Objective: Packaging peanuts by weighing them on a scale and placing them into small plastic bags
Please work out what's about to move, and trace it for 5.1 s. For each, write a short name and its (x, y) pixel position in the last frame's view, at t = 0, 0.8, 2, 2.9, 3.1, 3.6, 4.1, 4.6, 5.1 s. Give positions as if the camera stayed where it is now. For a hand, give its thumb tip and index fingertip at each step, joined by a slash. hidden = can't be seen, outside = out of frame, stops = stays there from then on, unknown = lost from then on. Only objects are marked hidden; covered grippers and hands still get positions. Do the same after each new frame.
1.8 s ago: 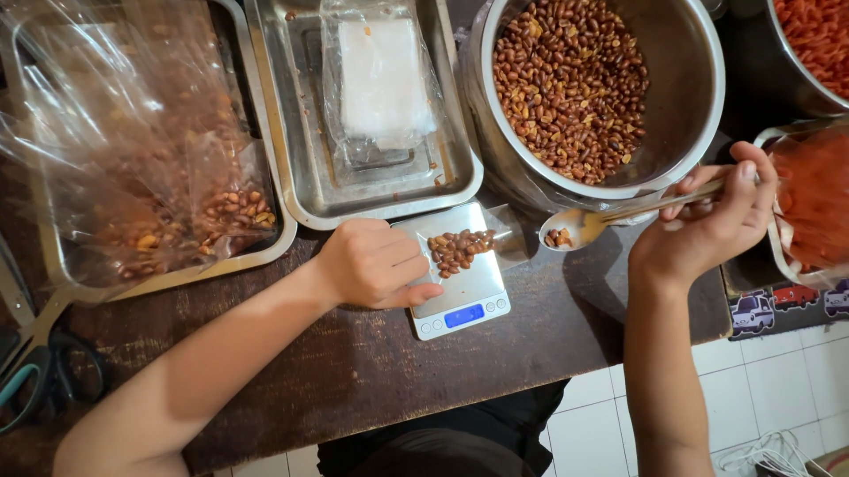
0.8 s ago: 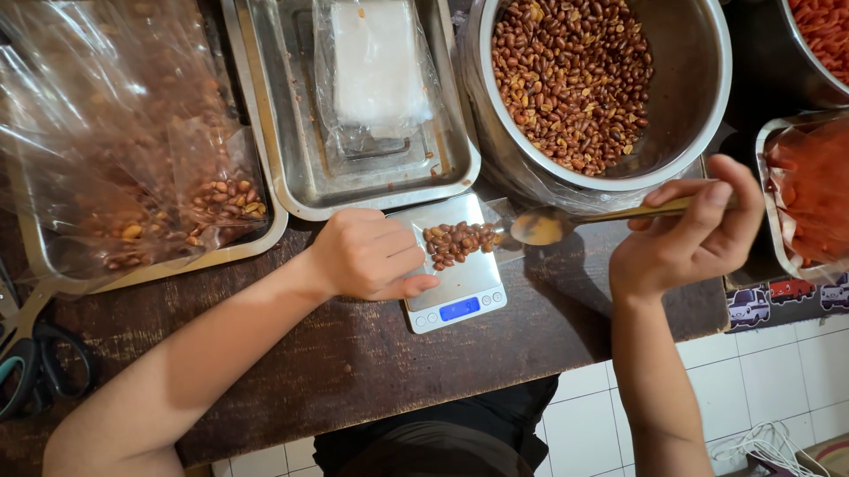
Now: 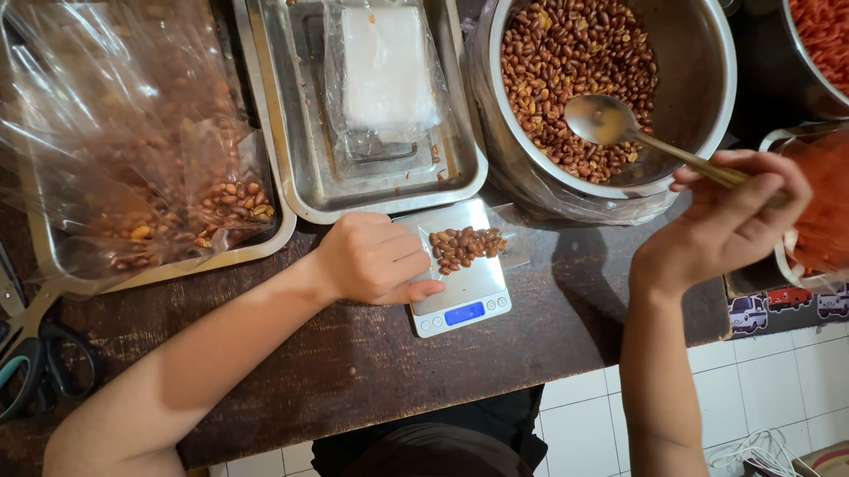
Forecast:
metal spoon: (659, 146) (644, 147) (610, 225) (646, 124) (566, 133) (550, 151) stops
small clear bag of peanuts: (468, 246) (470, 247) (468, 246) (470, 246) (471, 247) (471, 249) (464, 251) (443, 212) (426, 230)
left hand: (441, 285)/(398, 275) (442, 286)/(399, 276) (443, 284)/(403, 274) (443, 284)/(401, 274) (442, 286)/(407, 272) (446, 284)/(408, 272) (450, 261)/(423, 261) (446, 239)/(442, 197) (456, 245)/(455, 201)
right hand: (773, 179)/(757, 163) (752, 167)/(727, 162) (729, 200)/(714, 168) (735, 193)/(718, 169) (611, 175)/(584, 164) (557, 208)/(558, 201) (504, 227)/(514, 187) (476, 198)/(448, 193) (449, 235)/(486, 145)

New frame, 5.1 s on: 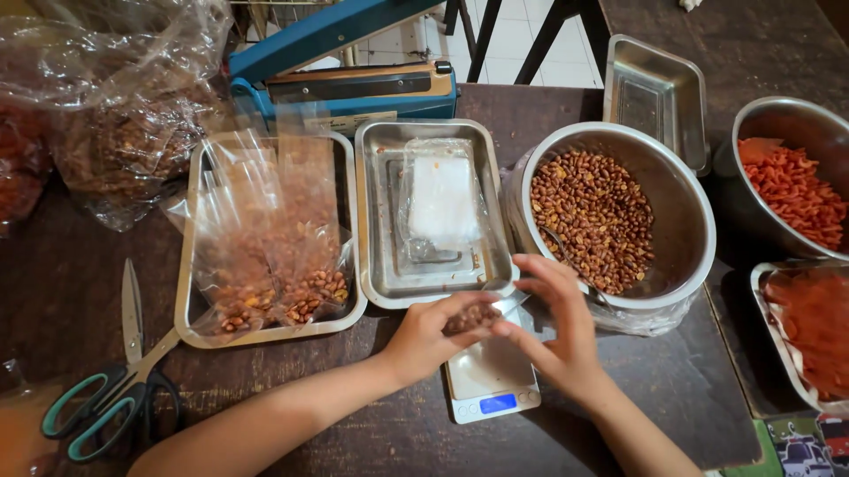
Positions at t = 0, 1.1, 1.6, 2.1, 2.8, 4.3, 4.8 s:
left hand: (496, 334)/(496, 297) (484, 337)/(491, 320) (477, 321)/(486, 289) (479, 316)/(489, 301) (475, 318)/(486, 297) (473, 318)/(476, 286) (484, 323)/(483, 291)
right hand: (495, 322)/(527, 257) (494, 313)/(493, 311) (485, 327)/(488, 311) (488, 319)/(490, 310) (486, 325)/(488, 310) (507, 311)/(501, 304) (524, 315)/(492, 324)

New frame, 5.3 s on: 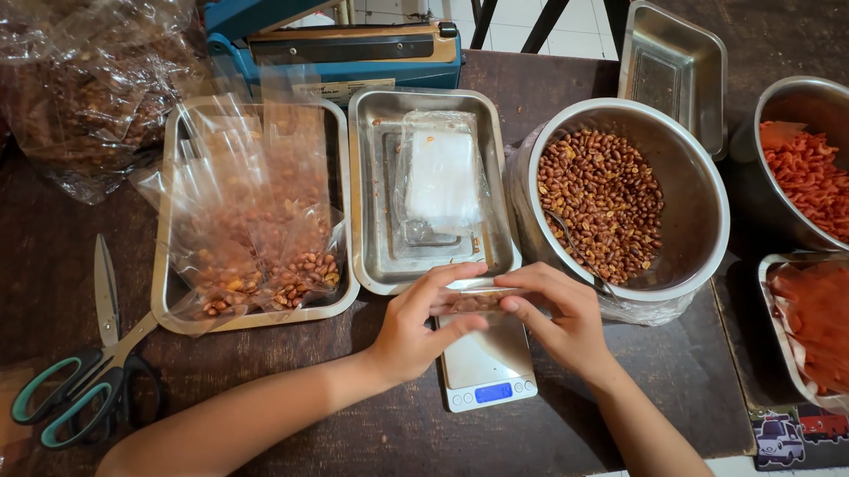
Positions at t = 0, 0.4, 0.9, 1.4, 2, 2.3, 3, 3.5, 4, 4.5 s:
small clear bag of peanuts: (478, 301) (481, 304) (485, 305) (486, 301) (482, 299) (476, 300) (374, 245) (293, 203) (278, 259) (271, 269)
left hand: (487, 318)/(479, 270) (483, 315)/(481, 288) (488, 317)/(486, 289) (484, 309)/(484, 289) (445, 272)/(472, 269) (465, 296)/(483, 285) (276, 346)/(300, 341) (80, 261)/(93, 210) (231, 199)/(222, 149) (208, 196)/(202, 144)
right hand: (504, 302)/(497, 281) (490, 318)/(494, 291) (492, 316)/(497, 298) (489, 314)/(491, 296) (491, 345)/(495, 265) (479, 311)/(480, 292) (390, 236)/(395, 229) (314, 189)/(308, 176) (313, 209)/(301, 213) (298, 188)/(277, 134)

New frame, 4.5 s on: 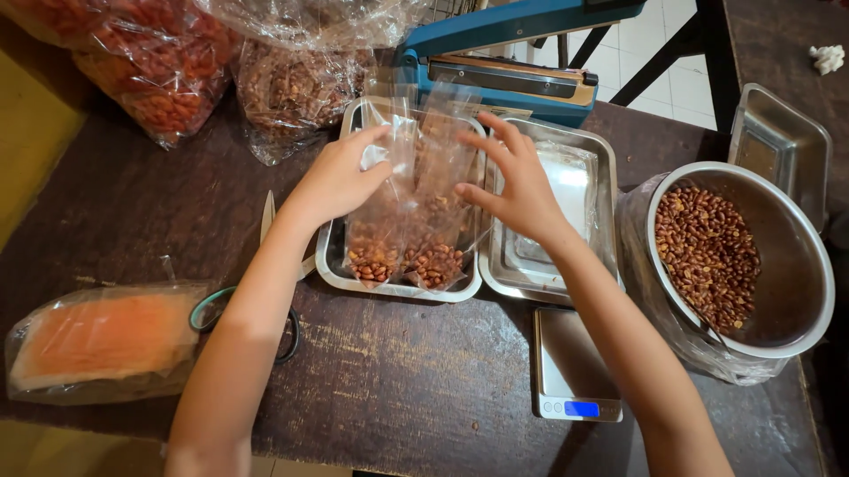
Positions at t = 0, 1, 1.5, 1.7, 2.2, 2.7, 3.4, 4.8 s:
stack of clear bags of peanuts: (413, 196) (410, 202) (413, 197) (414, 195) (412, 187) (414, 185) (421, 168) (420, 162)
left hand: (395, 175)/(393, 132) (395, 161)/(401, 141) (406, 164)/(399, 104) (387, 262)/(393, 229) (405, 258)/(395, 269) (372, 254)/(381, 262) (387, 271)/(397, 233) (439, 271)/(434, 231)
right hand: (458, 184)/(459, 136) (454, 179)/(454, 157) (449, 165)/(454, 104) (443, 226)/(438, 178) (448, 267)/(434, 273) (437, 274)/(441, 281) (436, 260)/(430, 239) (509, 115)/(523, 109)

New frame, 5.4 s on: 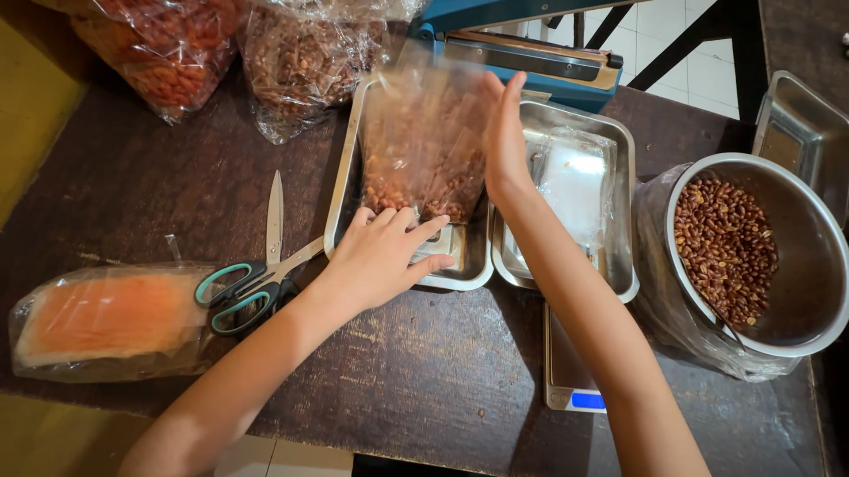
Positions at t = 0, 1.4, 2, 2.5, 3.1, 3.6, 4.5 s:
left hand: (450, 260)/(443, 216) (445, 259)/(439, 211) (446, 257)/(436, 206) (445, 258)/(438, 198) (444, 255)/(437, 209) (447, 262)/(440, 221) (577, 233)/(583, 230)
right hand: (522, 82)/(487, 71) (377, 84)/(381, 61) (393, 102)/(394, 64) (450, 221)/(450, 92) (438, 203)/(512, 111) (477, 224)/(525, 135) (607, 273)/(601, 262)

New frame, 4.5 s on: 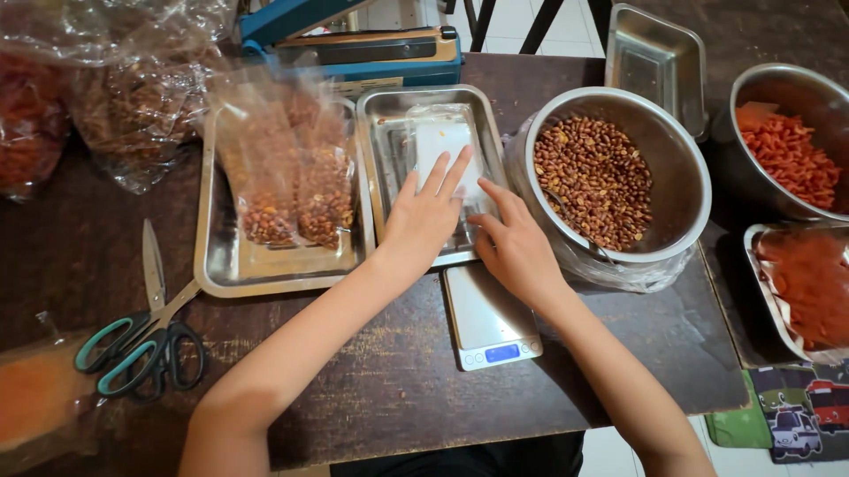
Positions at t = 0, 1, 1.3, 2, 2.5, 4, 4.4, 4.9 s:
metal spoon: (577, 231) (577, 231) (577, 231) (577, 231) (577, 231) (577, 231) (580, 208) (649, 185)
small empty clear plastic bag: hidden (478, 223) (481, 225) (488, 235) (482, 236) (504, 268) (510, 275) (522, 291)
left hand: (447, 202)/(453, 197) (470, 230)/(464, 224) (471, 236)/(470, 206) (470, 247)/(476, 221) (471, 245)/(476, 223) (503, 278)/(504, 272) (505, 280)/(510, 274) (520, 292)/(521, 297)
right hand: (484, 231)/(475, 222) (483, 221)/(479, 216) (492, 221)/(493, 225) (508, 231)/(506, 232) (500, 241)/(494, 231) (556, 255)/(580, 215) (601, 232)/(598, 211) (710, 170)/(691, 163)

